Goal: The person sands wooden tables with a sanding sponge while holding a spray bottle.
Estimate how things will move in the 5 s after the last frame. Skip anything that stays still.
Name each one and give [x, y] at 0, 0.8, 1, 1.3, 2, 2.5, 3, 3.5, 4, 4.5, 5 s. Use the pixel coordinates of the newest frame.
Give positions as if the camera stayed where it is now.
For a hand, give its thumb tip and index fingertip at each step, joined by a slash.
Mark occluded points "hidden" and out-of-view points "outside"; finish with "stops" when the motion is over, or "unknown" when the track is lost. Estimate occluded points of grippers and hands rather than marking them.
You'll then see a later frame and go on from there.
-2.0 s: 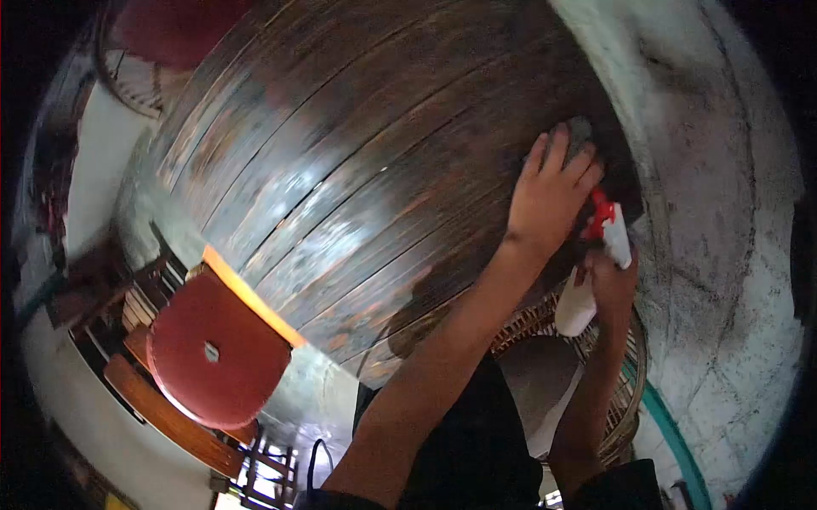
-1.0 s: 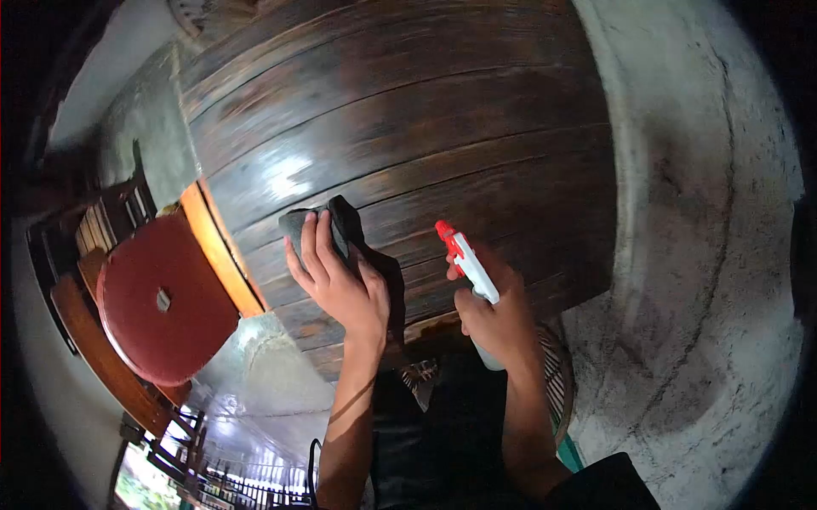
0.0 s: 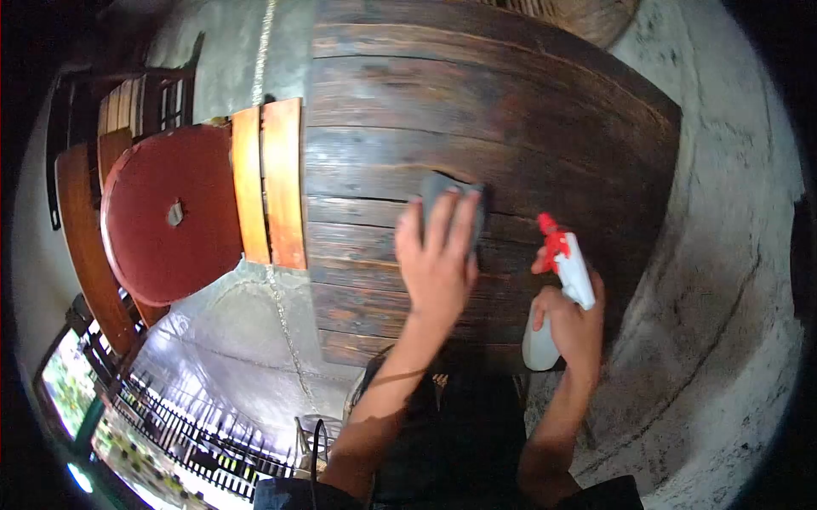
gray sanding sponge: [452, 208] [533, 141] [622, 178] [653, 213] [318, 79] [533, 74] [671, 158] [367, 3] outside [669, 88] [630, 91]
white spray bottle with red nozzle: [560, 292] [618, 259] [659, 269] [673, 274] [400, 161] [633, 193] [698, 237] [533, 111] [556, 89] [693, 189] [657, 204]
left hand: [462, 251]/[473, 193] [533, 178]/[559, 126] [619, 217]/[645, 184] [654, 249]/[667, 221] [345, 109]/[317, 54] [532, 114]/[553, 58] [670, 195]/[683, 169] [389, 32]/outside [406, 11]/outside [671, 119]/[686, 98] [637, 133]/[652, 101]
right hand: [544, 291]/[542, 249] [606, 256]/[601, 218] [651, 259]/[654, 234] [673, 267]/[676, 244] [386, 158]/[365, 131] [620, 187]/[606, 150] [695, 231]/[692, 202] [503, 91]/[485, 71] [530, 57]/[518, 57] [692, 165]/[683, 157] [649, 181]/[643, 162]

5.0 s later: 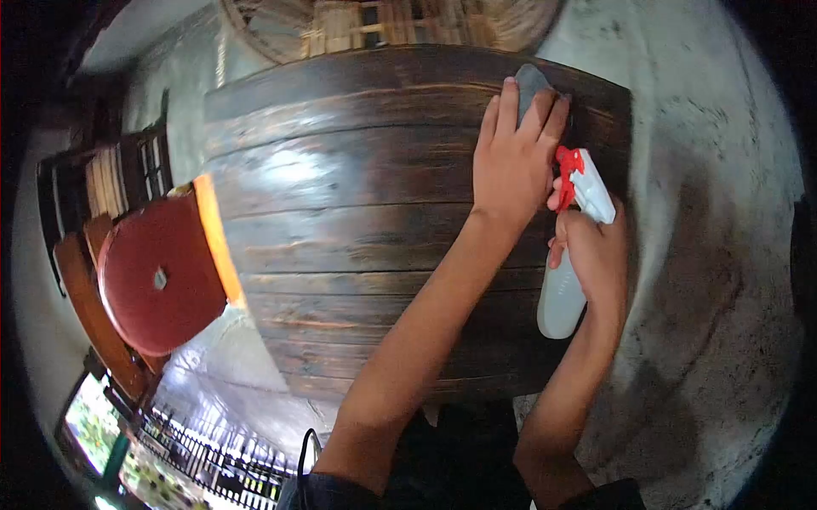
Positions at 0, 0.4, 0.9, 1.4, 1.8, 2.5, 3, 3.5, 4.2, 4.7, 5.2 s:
gray sanding sponge: [534, 96] [232, 184] [282, 165] [615, 172] [467, 209] [272, 246] [591, 228] [508, 252] [277, 314] [560, 301] [504, 328]
white spray bottle with red nozzle: [574, 240] [316, 274] [503, 264] [635, 288] [513, 325] [422, 335] [610, 331] [550, 367] [379, 407] [560, 392] [511, 413]
left hand: [551, 147]/[564, 100] [254, 210]/[226, 163] [309, 196]/[292, 143] [615, 215]/[635, 180] [474, 251]/[487, 214] [306, 265]/[280, 231] [594, 264]/[610, 232] [508, 294]/[531, 263] [301, 333]/[278, 306] [540, 336]/[577, 310] [472, 354]/[520, 343]
right hand: [562, 211]/[553, 188] [294, 257]/[287, 239] [483, 236]/[477, 216] [638, 273]/[639, 244] [510, 315]/[505, 268] [404, 328]/[394, 297] [600, 324]/[609, 290] [546, 363]/[552, 326] [373, 405]/[360, 379] [557, 383]/[566, 358] [508, 407]/[519, 383]

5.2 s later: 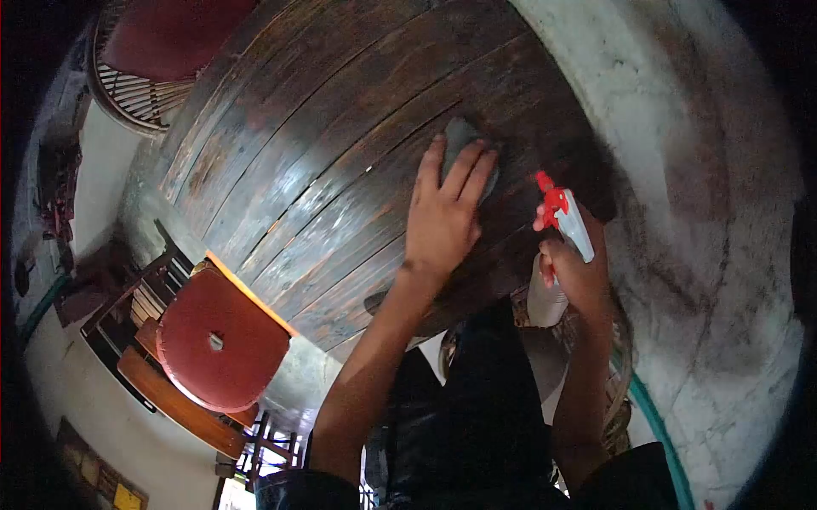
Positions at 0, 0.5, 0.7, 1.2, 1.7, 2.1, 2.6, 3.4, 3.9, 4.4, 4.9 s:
gray sanding sponge: [466, 153] [325, 314] [327, 319] [471, 231] [570, 165] [405, 325] [419, 332] [570, 226] [324, 314] [434, 239] [567, 152]
white spray bottle with red nozzle: [558, 250] [398, 381] [384, 388] [507, 323] [548, 294] [431, 386] [444, 385] [537, 331] [384, 392] [499, 322] [595, 261]
left hand: [465, 209]/[491, 154] [325, 343]/[337, 321] [327, 339]/[338, 326] [450, 263]/[500, 234] [550, 202]/[586, 173] [392, 346]/[425, 336] [415, 352]/[443, 339] [558, 257]/[592, 239] [328, 337]/[333, 317] [432, 268]/[459, 236] [558, 201]/[590, 164]
right hand: [547, 244]/[540, 207] [390, 376]/[390, 351] [376, 386]/[370, 365] [497, 311]/[516, 283] [546, 275]/[554, 252] [425, 379]/[440, 359] [439, 377]/[447, 358] [541, 318]/[547, 303] [376, 385]/[373, 366] [488, 317]/[494, 286] [588, 245]/[594, 213]

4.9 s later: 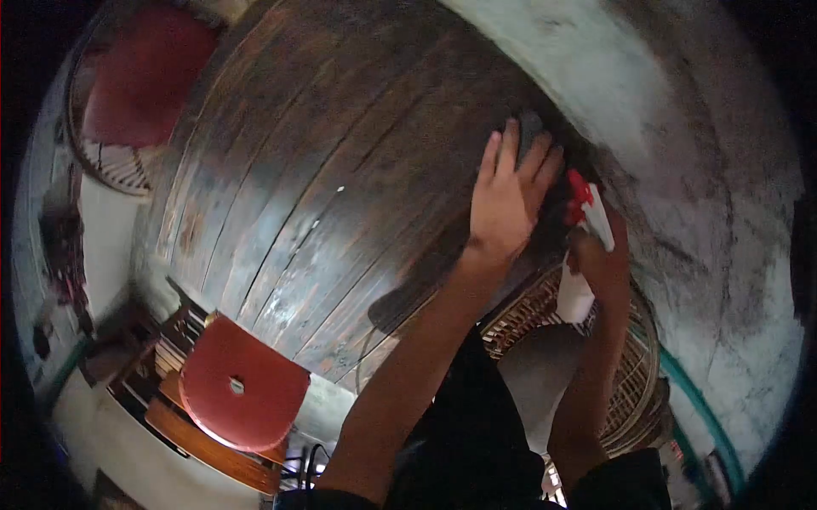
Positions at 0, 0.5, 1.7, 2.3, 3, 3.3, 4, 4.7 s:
gray sanding sponge: [530, 138] [267, 327] [442, 94] [209, 307] [310, 83] [407, 12] [171, 283] [243, 69]
white spray bottle with red nozzle: [586, 247] [343, 348] [533, 136] [254, 306] [447, 61] [465, 20] [198, 257] [305, 46]
left hand: [532, 192]/[556, 145] [295, 337]/[255, 319] [479, 132]/[464, 81] [235, 309]/[195, 300] [352, 100]/[311, 55] [450, 29]/[425, 4] [190, 280]/[159, 279] [278, 72]/[241, 52]
right hand: [575, 232]/[576, 197] [338, 349]/[320, 329] [519, 139]/[494, 108] [251, 309]/[241, 296] [427, 68]/[413, 59] [451, 27]/[429, 14] [195, 263]/[193, 260] [293, 62]/[283, 60]

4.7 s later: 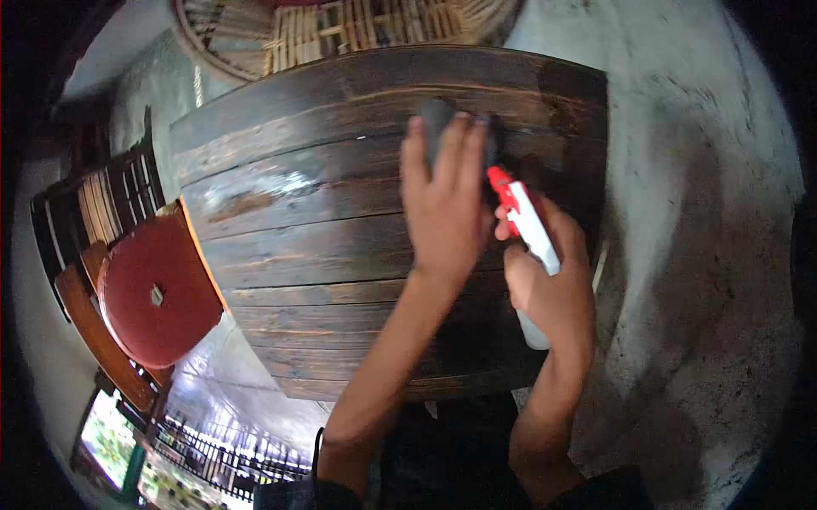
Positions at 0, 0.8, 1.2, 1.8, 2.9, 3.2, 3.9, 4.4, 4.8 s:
gray sanding sponge: [454, 134] [239, 164] [167, 196] [471, 44] [168, 169] [217, 157] [583, 95] [211, 125] [172, 141]
white spray bottle with red nozzle: [532, 255] [382, 239] [228, 218] [576, 215] [264, 223] [360, 216] [617, 240] [298, 219] [246, 234]
left hand: [475, 181]/[477, 123] [272, 193]/[232, 140] [193, 204]/[155, 181] [488, 96]/[500, 34] [192, 186]/[159, 155] [248, 182]/[217, 136] [595, 145]/[608, 105] [241, 149]/[206, 107] [196, 146]/[168, 122]
right hand: [512, 250]/[503, 216] [363, 233]/[343, 184] [214, 214]/[208, 189] [557, 199]/[545, 161] [246, 217]/[240, 187] [340, 206]/[323, 172] [616, 216]/[610, 184] [262, 187]/[267, 165] [213, 215]/[216, 202]

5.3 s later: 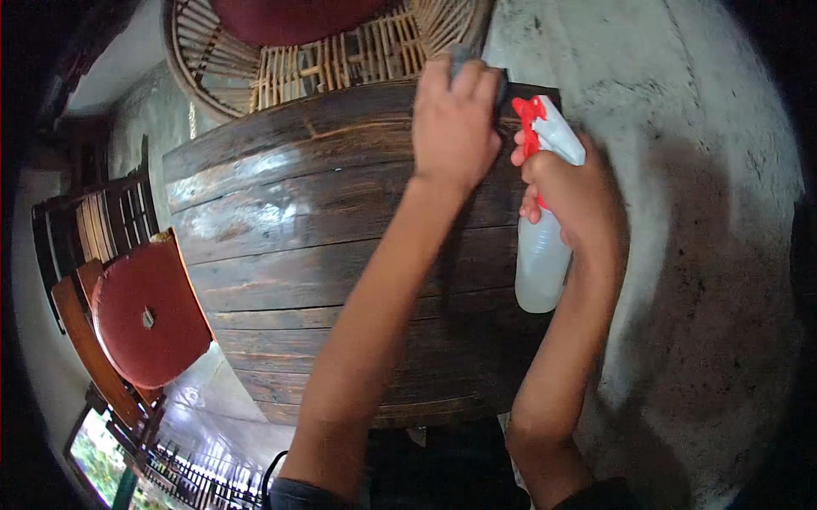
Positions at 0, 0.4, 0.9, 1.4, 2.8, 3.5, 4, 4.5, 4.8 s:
gray sanding sponge: [470, 74] [480, 132] [176, 248] [300, 207] [215, 293] [519, 247] [231, 327] [267, 339] [475, 323]
white spray bottle with red nozzle: [546, 204] [525, 224] [255, 316] [448, 300] [316, 377] [546, 357] [340, 418] [366, 427] [491, 417]
left hand: [479, 121]/[494, 71] [481, 204]/[505, 149] [200, 269]/[169, 235] [330, 242]/[310, 188] [244, 316]/[212, 282] [512, 293]/[535, 255] [251, 349]/[230, 320] [286, 361]/[274, 332] [456, 357]/[494, 329]
right hand: [524, 153]/[520, 143] [509, 195]/[498, 164] [247, 307]/[233, 284] [441, 277]/[432, 237] [310, 370]/[289, 343] [536, 351]/[545, 314] [334, 416]/[325, 392] [356, 421]/[355, 403] [485, 409]/[490, 391]

